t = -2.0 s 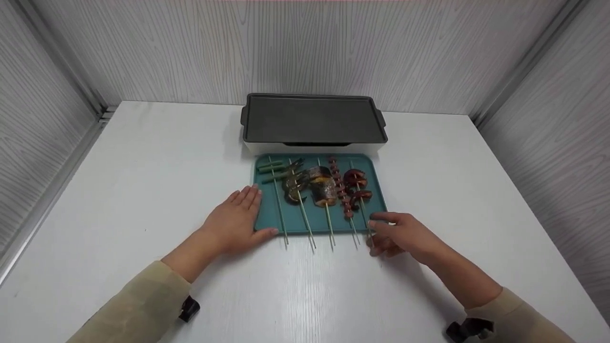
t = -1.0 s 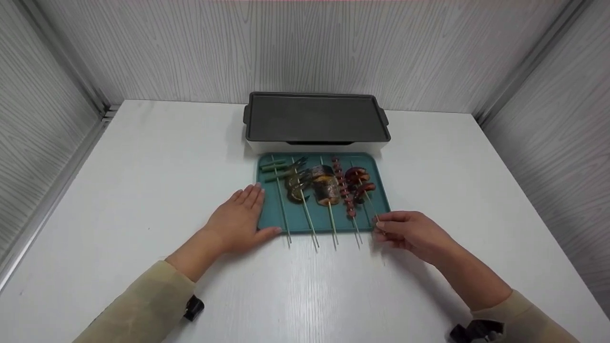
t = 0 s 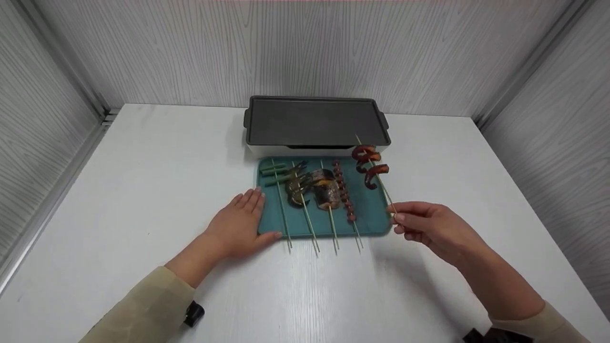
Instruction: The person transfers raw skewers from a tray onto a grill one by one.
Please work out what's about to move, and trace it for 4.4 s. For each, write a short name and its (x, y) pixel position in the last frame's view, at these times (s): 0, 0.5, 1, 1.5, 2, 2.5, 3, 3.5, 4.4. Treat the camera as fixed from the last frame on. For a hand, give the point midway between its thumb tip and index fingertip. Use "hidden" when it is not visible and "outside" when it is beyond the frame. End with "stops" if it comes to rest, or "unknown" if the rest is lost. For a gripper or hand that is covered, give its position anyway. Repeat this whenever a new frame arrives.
dark red octopus tentacle skewer: (371, 166) (380, 124) (381, 115) (373, 118) (370, 122) stops
right hand: (386, 209) (384, 161) (381, 145) (375, 147) (372, 148) (375, 150) (376, 168) (369, 203) (363, 225)

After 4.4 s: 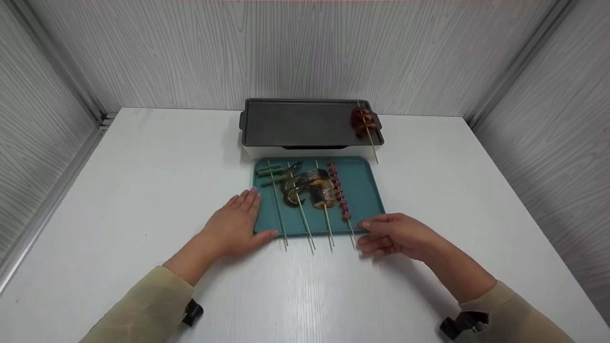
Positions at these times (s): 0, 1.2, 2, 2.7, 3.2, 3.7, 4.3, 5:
thin skewer of small red meat pieces: (339, 194) (339, 194) (341, 193) (344, 189) (346, 188) (345, 180) (346, 150) (348, 125)
right hand: (357, 222) (351, 224) (349, 226) (353, 223) (356, 224) (358, 219) (357, 194) (353, 159)

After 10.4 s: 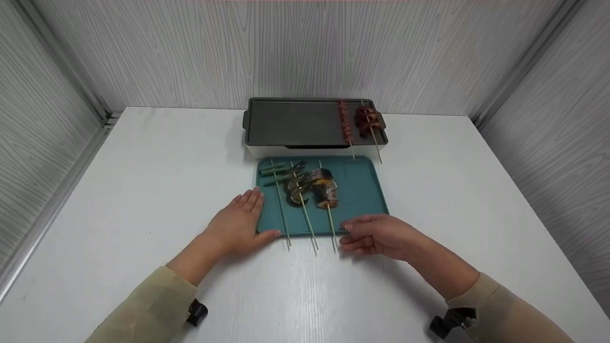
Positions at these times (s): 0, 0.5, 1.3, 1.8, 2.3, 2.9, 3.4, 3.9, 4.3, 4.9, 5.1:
silver and orange fish skewer: (325, 191) (325, 191) (325, 191) (325, 191) (325, 190) (327, 189) (330, 188) (334, 182) (339, 167) (336, 138) (332, 129)
right hand: (340, 223) (337, 225) (333, 226) (332, 227) (332, 227) (333, 227) (337, 224) (342, 222) (350, 212) (344, 180) (337, 169)

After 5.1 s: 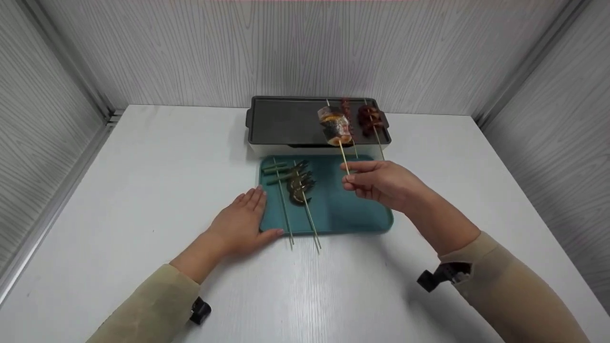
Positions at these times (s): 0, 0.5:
silver and orange fish skewer: (335, 128) (334, 114)
right hand: (341, 167) (333, 147)

